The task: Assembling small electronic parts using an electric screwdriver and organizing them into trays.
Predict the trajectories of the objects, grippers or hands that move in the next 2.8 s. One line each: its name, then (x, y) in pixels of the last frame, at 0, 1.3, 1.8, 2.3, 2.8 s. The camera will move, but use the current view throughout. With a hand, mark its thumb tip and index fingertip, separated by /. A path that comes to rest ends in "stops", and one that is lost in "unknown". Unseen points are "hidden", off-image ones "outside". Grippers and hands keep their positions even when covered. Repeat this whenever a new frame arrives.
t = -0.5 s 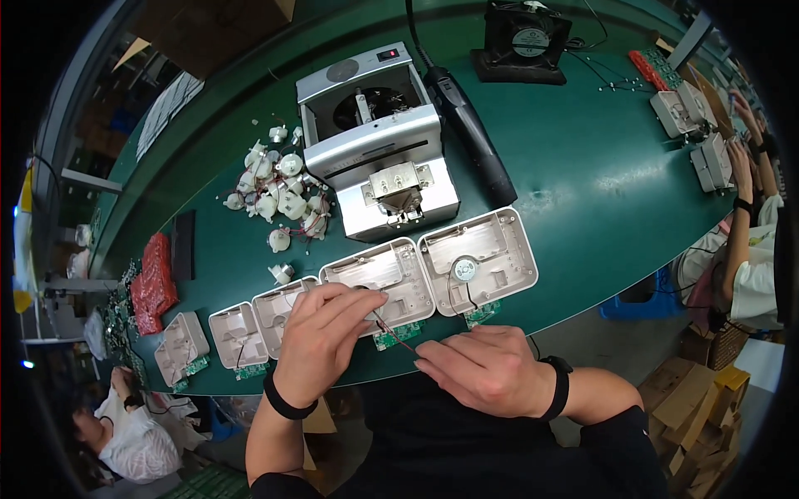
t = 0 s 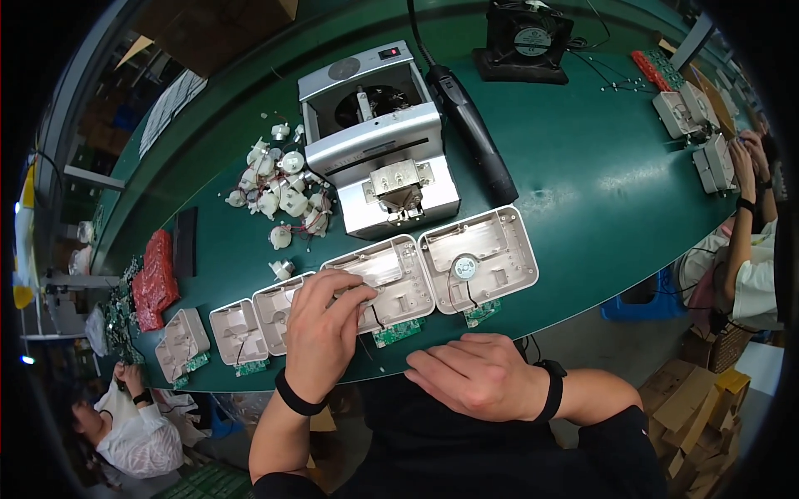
small white motor with wires: (282, 271) (243, 251) (371, 399) (347, 378) (293, 321)
left hand: (356, 310)/(366, 290) (253, 269)/(246, 246) (380, 411)/(342, 379) (389, 400)/(326, 391) (331, 362)/(310, 363)
right hand: (421, 372)/(421, 359) (551, 243)/(552, 250) (518, 354)/(523, 328) (361, 401)/(320, 371) (305, 332)/(288, 324)

